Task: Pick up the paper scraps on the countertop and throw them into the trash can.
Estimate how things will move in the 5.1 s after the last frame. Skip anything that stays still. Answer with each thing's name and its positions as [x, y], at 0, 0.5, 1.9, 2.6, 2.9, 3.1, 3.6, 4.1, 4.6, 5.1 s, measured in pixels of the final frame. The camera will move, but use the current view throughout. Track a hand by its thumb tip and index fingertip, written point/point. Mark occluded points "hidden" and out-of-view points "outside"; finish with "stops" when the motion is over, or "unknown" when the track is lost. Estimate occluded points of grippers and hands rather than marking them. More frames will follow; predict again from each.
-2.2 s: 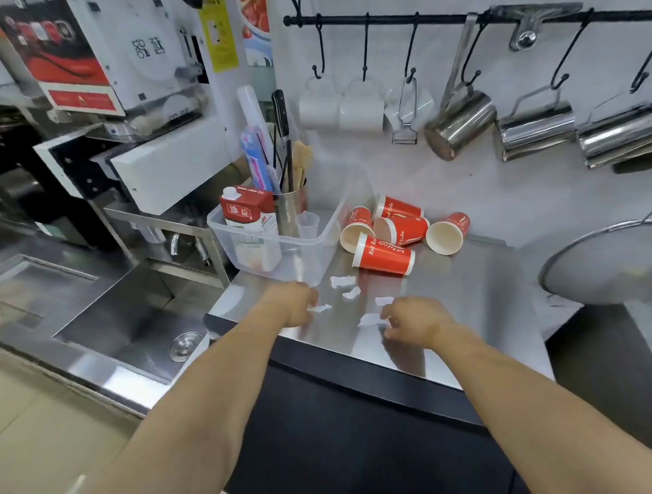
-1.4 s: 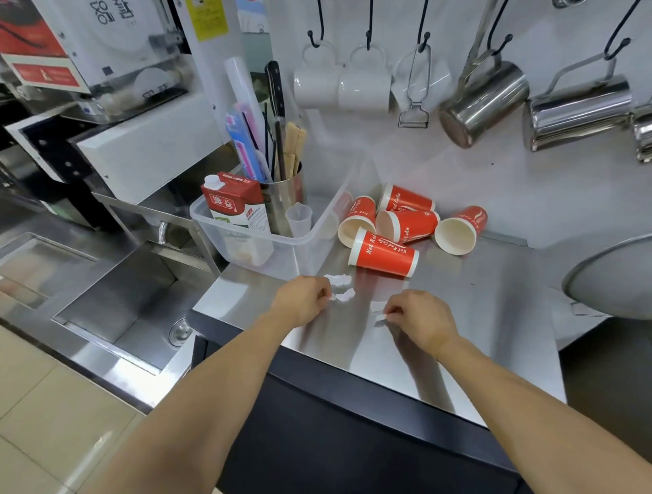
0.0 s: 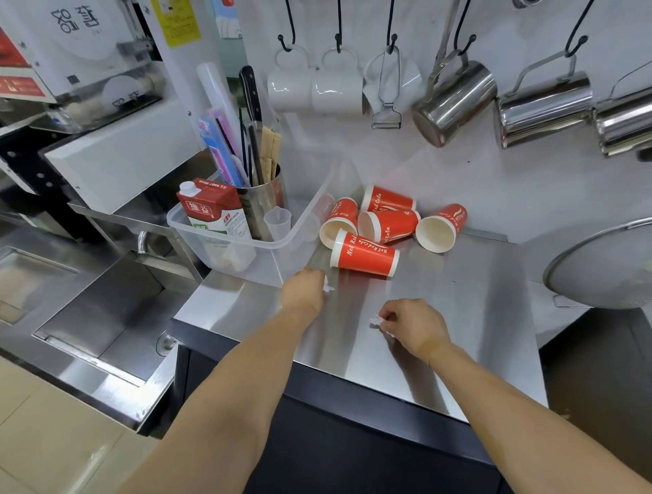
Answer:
white paper scrap: [327, 288] [336, 333] outside hidden outside outside outside hidden hidden outside
white paper scrap: [376, 322] [390, 355] hidden hidden hidden hidden hidden hidden hidden outside
left hand: [312, 287]/[317, 283] [330, 336]/[330, 338] outside unknown
right hand: [386, 320]/[380, 321] [400, 359]/[397, 356] unknown

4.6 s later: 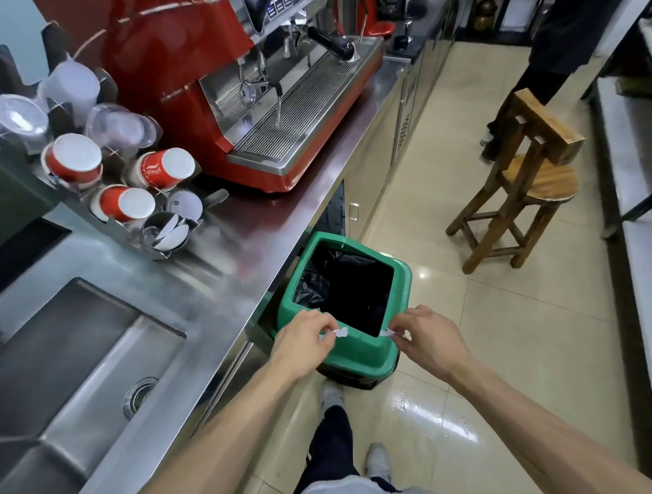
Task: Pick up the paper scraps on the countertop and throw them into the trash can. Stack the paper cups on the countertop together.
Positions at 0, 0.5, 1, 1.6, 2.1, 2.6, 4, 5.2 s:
white paper scrap: [341, 331] [332, 295] [332, 290] hidden hidden hidden hidden hidden
white paper scrap: [388, 332] [366, 298] [352, 288] hidden hidden hidden hidden hidden
left hand: [332, 330]/[337, 328] [323, 291]/[328, 293] [329, 290]/[329, 285] [323, 293]/[318, 287] [295, 328]/[280, 319] [221, 475]/[201, 464] unknown
right hand: [391, 328]/[388, 326] [372, 294]/[374, 298] [354, 289]/[358, 285] [360, 287]/[364, 285] [363, 288]/[356, 275] [304, 378]/[289, 357] unknown

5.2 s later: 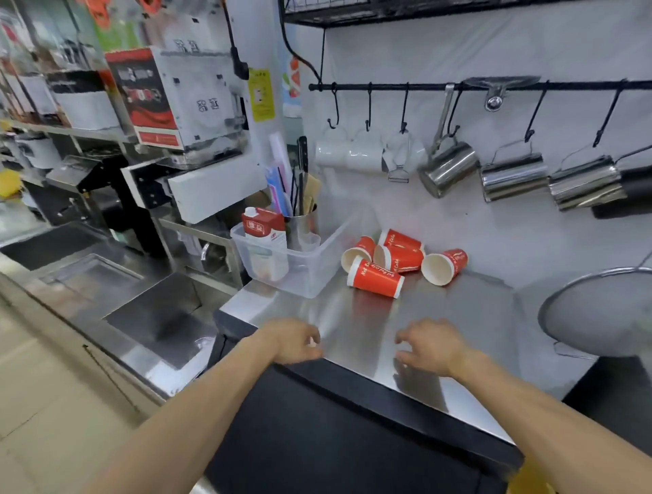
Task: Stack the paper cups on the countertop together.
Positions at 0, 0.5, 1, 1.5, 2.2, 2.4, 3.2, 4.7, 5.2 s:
red paper cup: [375, 279] [375, 279] [375, 279] [376, 278] [411, 307] [426, 312] [403, 339] [451, 316] [436, 338]
red paper cup: [359, 254] [359, 254] [359, 254] [365, 241] [366, 262] [364, 267] [383, 318] [439, 311] hidden
red paper cup: [399, 259] [399, 259] [399, 259] [399, 259] [399, 259] [399, 259] [399, 259] [392, 272] [403, 322]
left hand: [322, 350]/[317, 342] [345, 299]/[342, 297] [348, 261]/[354, 248] [359, 249]/[362, 245] [350, 242]/[361, 235] [347, 243]/[351, 241] [381, 298]/[387, 291] [381, 275]/[368, 254] [405, 323]/[404, 291]
right hand: [396, 349]/[395, 338] [398, 322]/[405, 313] [391, 291]/[394, 266] [389, 292]/[389, 265] [420, 330]/[419, 291] [434, 337]/[435, 297] [393, 365]/[409, 316] [439, 338]/[453, 293] [421, 359]/[430, 306]

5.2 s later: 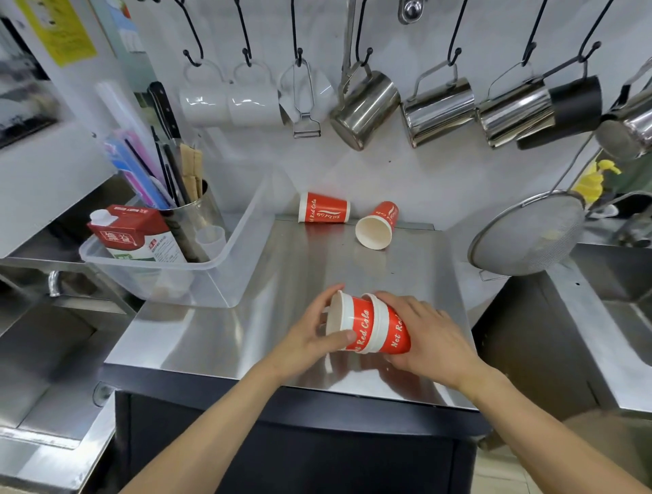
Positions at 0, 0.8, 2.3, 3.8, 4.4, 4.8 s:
red paper cup: [392, 330] [469, 301] [351, 323] [398, 316] [406, 384] [468, 443]
red paper cup: [377, 226] [375, 217] [328, 309] [399, 284] hidden hidden
red paper cup: [324, 209] [324, 209] [324, 209] [363, 234] [399, 326] [456, 376]
left hand: [359, 335]/[347, 286] [392, 238]/[356, 203] [345, 319]/[335, 267] [350, 231]/[349, 230] [413, 350]/[409, 304] [488, 413]/[463, 320]
right hand: [381, 360]/[378, 294] [458, 329]/[467, 266] [332, 339]/[332, 273] [372, 302]/[408, 255] [374, 353]/[410, 297] [424, 400]/[475, 337]

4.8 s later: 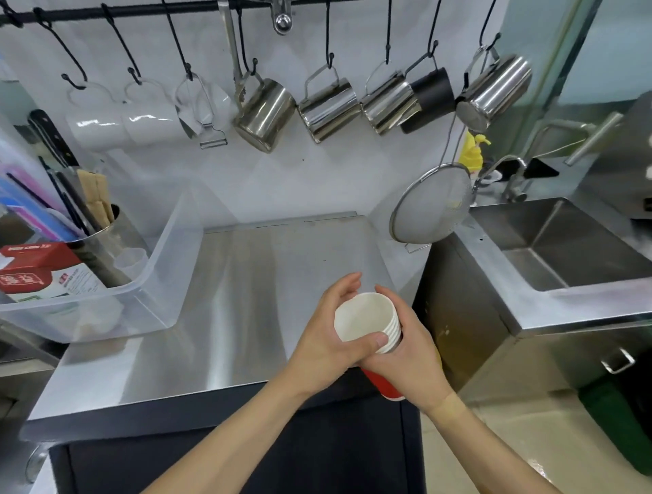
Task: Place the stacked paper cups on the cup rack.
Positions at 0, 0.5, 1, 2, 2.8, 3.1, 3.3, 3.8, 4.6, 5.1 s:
red paper cup: [379, 369] [430, 459] outside outside outside outside outside outside outside outside
red paper cup: [366, 321] [457, 388] outside outside outside outside outside outside outside outside
left hand: [387, 339]/[360, 274] [451, 470]/[434, 359] outside/[578, 449] outside outside outside outside outside outside outside
right hand: [342, 348]/[372, 285] [434, 431]/[479, 368] outside outside outside outside outside outside outside outside

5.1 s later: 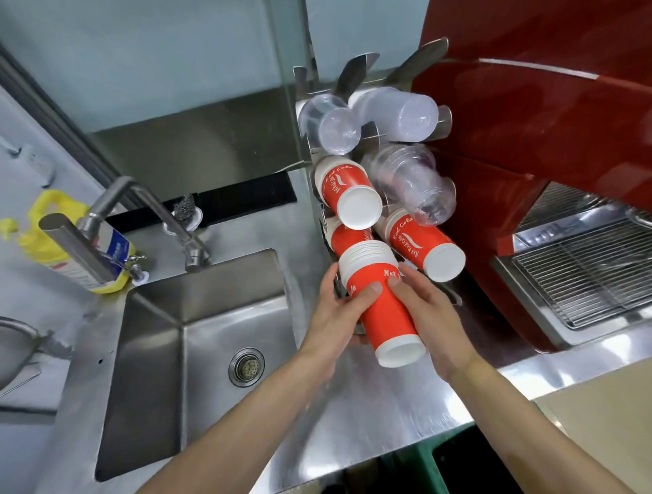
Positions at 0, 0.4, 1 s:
red paper cup: [385, 311] [374, 280] [362, 263]
red paper cup: [364, 250] [356, 235] hidden
left hand: [380, 282]/[347, 259] [359, 252]/[344, 251] [358, 286]/[352, 256]
right hand: [389, 278]/[391, 260] [374, 301]/[383, 254] [380, 284]/[383, 255]

